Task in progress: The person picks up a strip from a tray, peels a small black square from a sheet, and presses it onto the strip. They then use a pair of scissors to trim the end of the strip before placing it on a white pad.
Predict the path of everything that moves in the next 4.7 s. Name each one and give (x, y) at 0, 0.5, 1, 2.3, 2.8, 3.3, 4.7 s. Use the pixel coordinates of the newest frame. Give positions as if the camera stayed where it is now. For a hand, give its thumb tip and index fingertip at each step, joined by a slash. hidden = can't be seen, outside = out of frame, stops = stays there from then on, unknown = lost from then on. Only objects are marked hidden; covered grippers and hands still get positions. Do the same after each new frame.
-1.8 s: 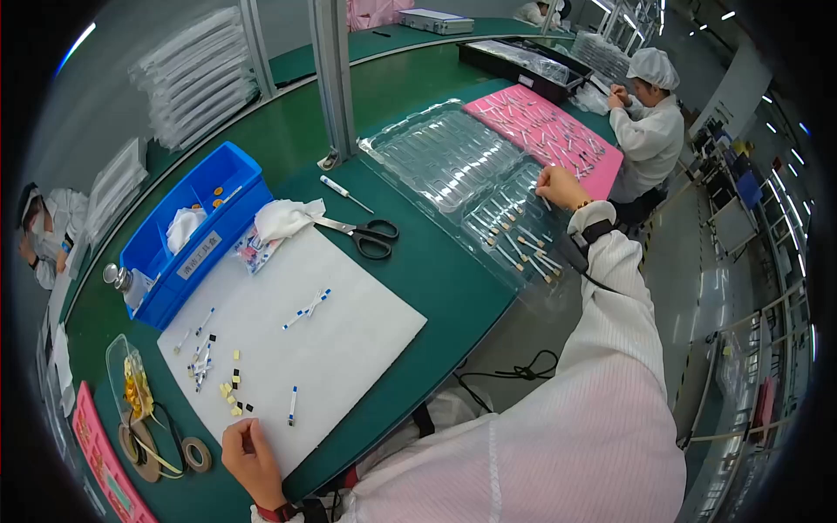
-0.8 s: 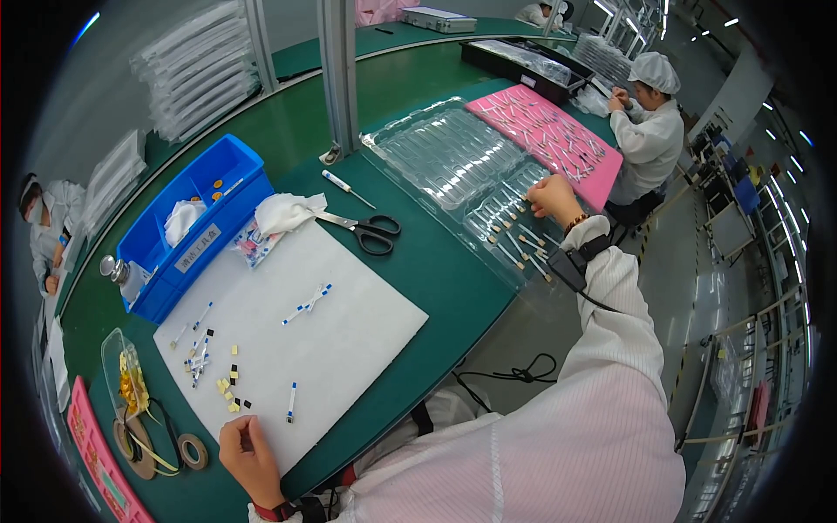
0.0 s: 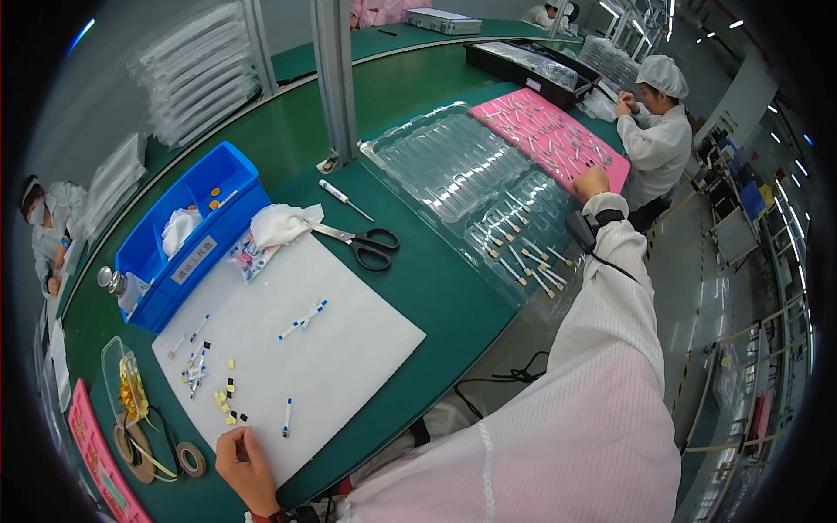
white flex strip with tan end: (575, 171) (575, 168) (532, 213) stops
white flex strip with blue end: hidden hidden hidden (564, 157) (535, 209) (535, 229) (534, 228)
right hand: (576, 184)/(583, 183) (569, 175)/(572, 176) (542, 221)/(544, 220) (564, 164)/(565, 158) (542, 216)/(540, 211) (549, 240)/(546, 232) (591, 168)/(594, 168)

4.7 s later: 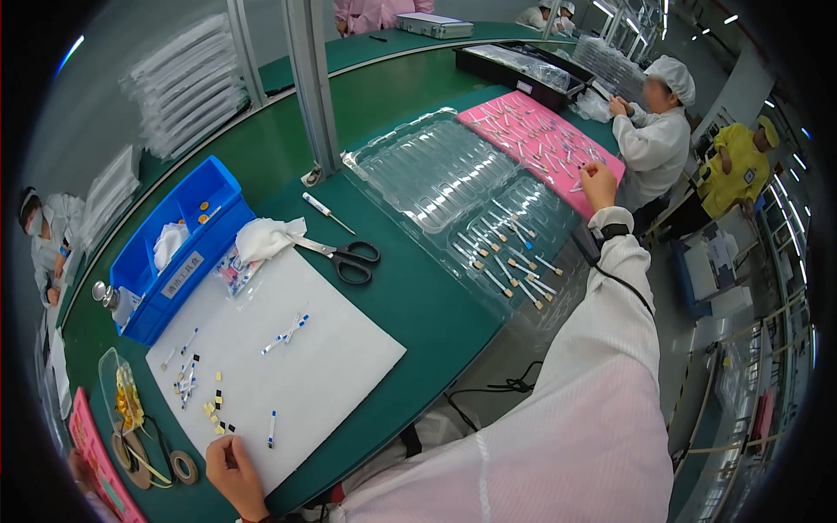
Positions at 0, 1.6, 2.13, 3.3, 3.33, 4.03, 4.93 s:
white flex strip with dark end: (579, 179) (535, 234) (538, 237) hidden hidden hidden hidden
white flex strip with blue tips: (272, 429) (272, 429) (272, 429) (272, 429) (272, 429) (275, 435) (561, 256)
left hand: (231, 440)/(232, 444) (234, 441)/(235, 444) (234, 442)/(234, 445) (238, 453)/(237, 454) (241, 450)/(239, 449) (250, 443)/(246, 443) (244, 448)/(243, 447)
right hand: (579, 172)/(582, 172) (544, 242)/(550, 240) (547, 242)/(548, 238) (539, 228)/(539, 228) (541, 228)/(542, 228) (285, 429)/(274, 425) (553, 249)/(551, 246)

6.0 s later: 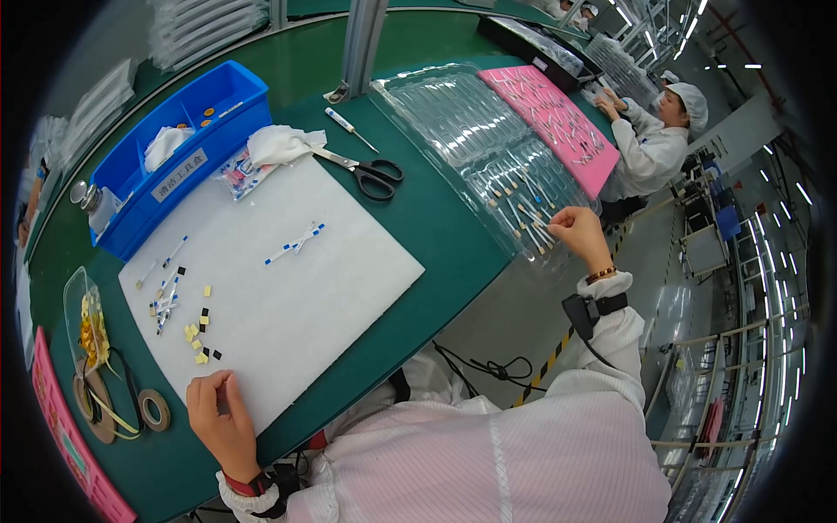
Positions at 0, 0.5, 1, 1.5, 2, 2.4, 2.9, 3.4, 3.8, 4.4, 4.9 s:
small black adhesive square: (217, 354) (217, 354) (217, 354) (217, 357) (218, 345) (226, 328) (227, 328) (222, 331) (226, 335) stops
left hand: (227, 381)/(226, 380) (239, 378)/(235, 377) (246, 378)/(239, 377) (233, 370)/(220, 357) (225, 351)/(220, 345) (230, 335)/(230, 331) (233, 338)/(233, 334) (229, 337)/(230, 334) (230, 341)/(231, 341) stops
right hand: (551, 228)/(556, 226) (512, 216)/(514, 213) (241, 319)/(241, 312) (256, 324)/(252, 320) (248, 329)/(244, 322) (237, 327)/(236, 319) (236, 324)/(239, 321) stops

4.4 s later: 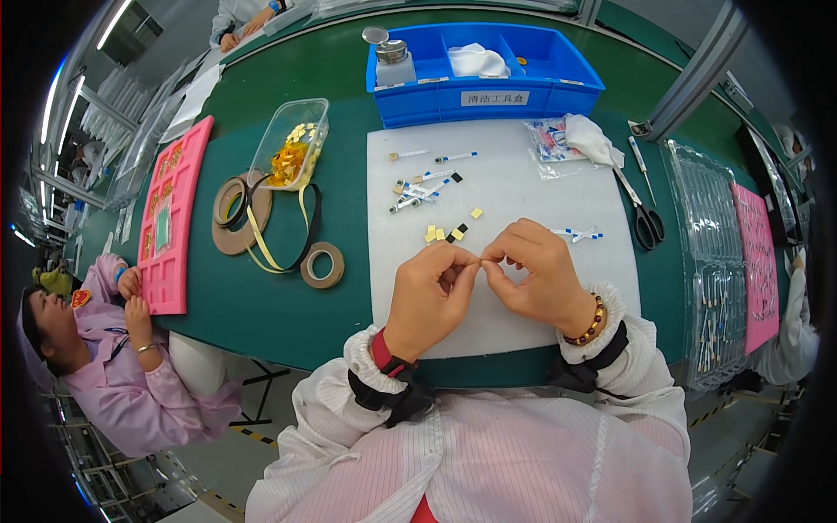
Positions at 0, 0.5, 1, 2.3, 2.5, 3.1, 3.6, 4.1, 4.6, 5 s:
left hand: (471, 267)/(471, 266) (471, 268)/(471, 268) (471, 270)/(470, 269) (471, 269)/(468, 268) (472, 270)/(469, 269) (473, 272)/(471, 269) (467, 270)/(465, 267) (274, 174)/(272, 172) (469, 257)/(488, 280) (470, 263)/(481, 276)

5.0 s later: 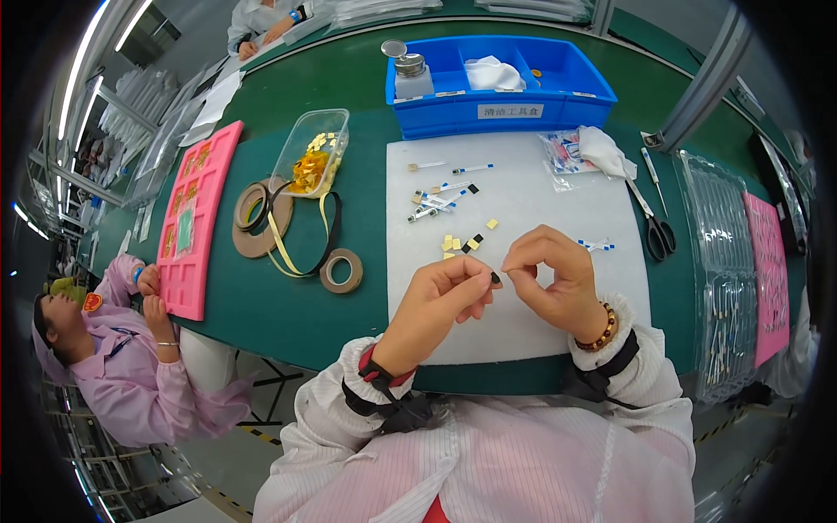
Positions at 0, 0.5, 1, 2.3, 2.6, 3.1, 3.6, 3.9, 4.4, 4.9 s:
small black adhesive square: (496, 277) (502, 257) (496, 268) (496, 294) (494, 295) (499, 272) (498, 264) (503, 262) (495, 279) (496, 277)
white flex strip with blue tips and connector: (425, 213) (425, 213) (425, 213) (425, 213) (425, 213) (425, 213) (423, 216) (462, 236) (487, 272) (489, 276)
left hand: (484, 272)/(495, 285) (484, 275)/(495, 252) (474, 269)/(481, 264) (475, 291)/(476, 284) (483, 295)/(484, 286) (462, 259)/(461, 250) (409, 223)/(404, 219) (441, 237)/(443, 228) (481, 271)/(488, 268) (485, 276)/(492, 271)
right hand: (511, 274)/(509, 267) (506, 261)/(503, 267) (504, 274)/(508, 268) (505, 300)/(511, 293) (502, 301)/(508, 294) (508, 277)/(512, 274) (508, 268)/(512, 268) (512, 266)/(515, 266) (507, 281)/(510, 277) (509, 280)/(512, 274)

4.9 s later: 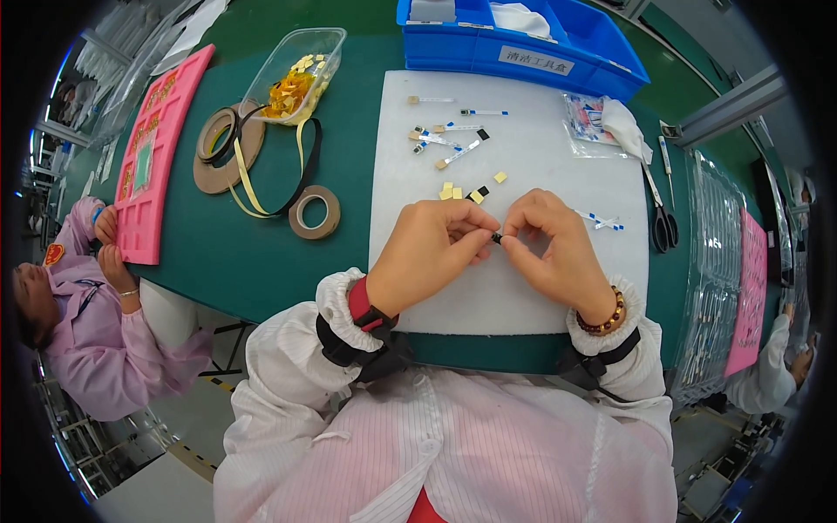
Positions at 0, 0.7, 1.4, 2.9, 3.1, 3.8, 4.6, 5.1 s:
small black adhesive square: (497, 238) (498, 237) (501, 233) (510, 244) (503, 223) (511, 223) (507, 228) (502, 220)
white flex strip with blue tips and connector: (490, 235) (491, 235) (496, 235) (507, 246) stops
left hand: (485, 235)/(491, 230) (486, 235)/(493, 231) (487, 233)/(496, 224) (503, 236)/(501, 247) (495, 228)/(494, 224) (498, 230)/(496, 228) (497, 233)/(497, 231) (492, 220)/(490, 218)
right hand: (511, 243)/(516, 237) (511, 242)/(518, 237) (501, 242)/(522, 234) (517, 240)/(518, 235) (524, 225)/(529, 211) (511, 235)/(515, 230) (512, 236)/(512, 231) (508, 231)/(507, 226)

